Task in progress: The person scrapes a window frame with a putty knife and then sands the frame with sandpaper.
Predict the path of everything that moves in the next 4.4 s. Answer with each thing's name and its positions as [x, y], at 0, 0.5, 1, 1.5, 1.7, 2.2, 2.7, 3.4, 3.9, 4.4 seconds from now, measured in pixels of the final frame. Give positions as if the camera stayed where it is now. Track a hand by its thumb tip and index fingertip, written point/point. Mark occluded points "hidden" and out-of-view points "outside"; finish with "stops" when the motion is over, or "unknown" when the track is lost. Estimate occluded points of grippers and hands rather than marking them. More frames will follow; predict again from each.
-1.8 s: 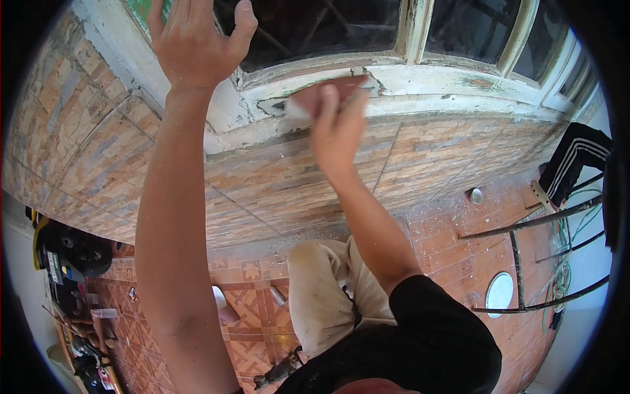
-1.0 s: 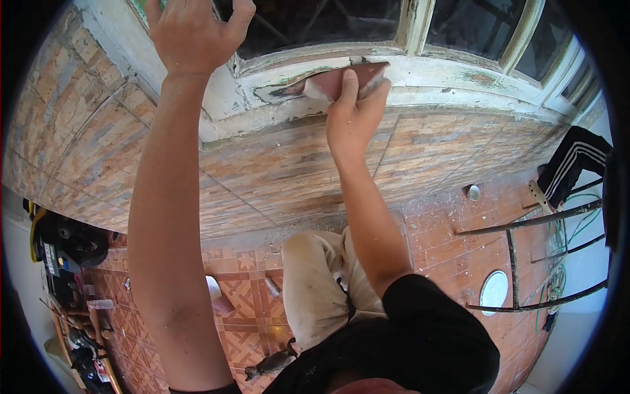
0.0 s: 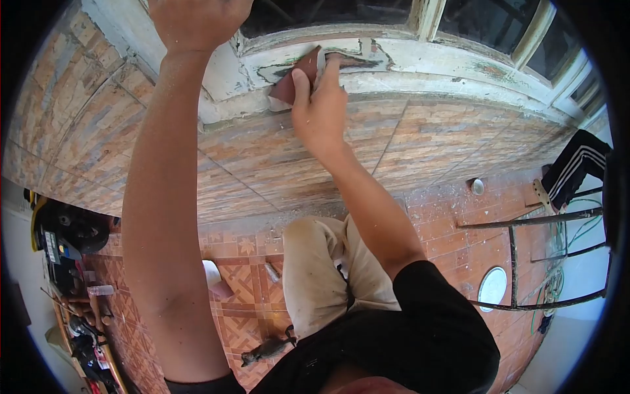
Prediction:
reddish-brown sandpaper sheet: [296, 78] [355, 60] [318, 70] [322, 68] [305, 72] [335, 62] [307, 71] [293, 83] [329, 64] [325, 68]
right hand: [331, 56]/[343, 57] [332, 55]/[344, 58] [347, 55]/[355, 60] [320, 59]/[338, 65] [321, 57]/[339, 61] [318, 62]/[335, 60] [318, 59]/[337, 63] [303, 70]/[320, 67] [310, 64]/[327, 55] [322, 59]/[344, 50]

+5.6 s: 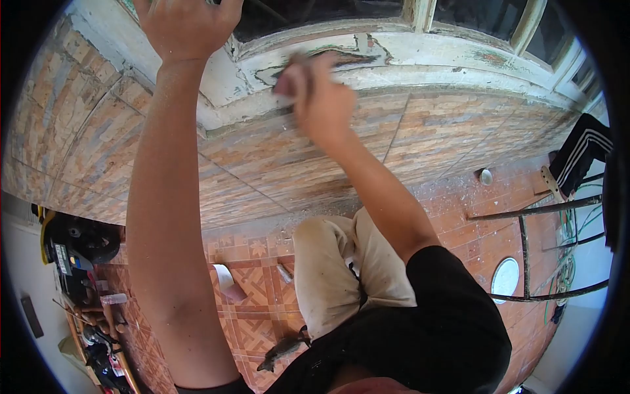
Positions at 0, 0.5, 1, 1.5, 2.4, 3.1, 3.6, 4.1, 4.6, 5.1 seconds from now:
reddish-brown sandpaper sheet: [292, 79] [311, 148] [393, 252] [422, 256] [360, 261] [323, 250] [319, 256] [314, 269] [305, 273] [327, 292]
left hand: outside outside outside [295, 113]/[294, 69] [339, 260]/[331, 264] [308, 256]/[300, 263] [301, 264]/[297, 263] [297, 272]/[292, 271] [287, 285]/[278, 274] [317, 294]/[302, 271]
right hand: [291, 72]/[310, 70] [302, 151]/[313, 133] [397, 232]/[386, 241] [422, 244]/[407, 241] [380, 265]/[367, 263] [367, 250]/[369, 243] [340, 258]/[339, 245] [336, 262]/[335, 258] [323, 265]/[318, 245] [336, 295]/[324, 284]

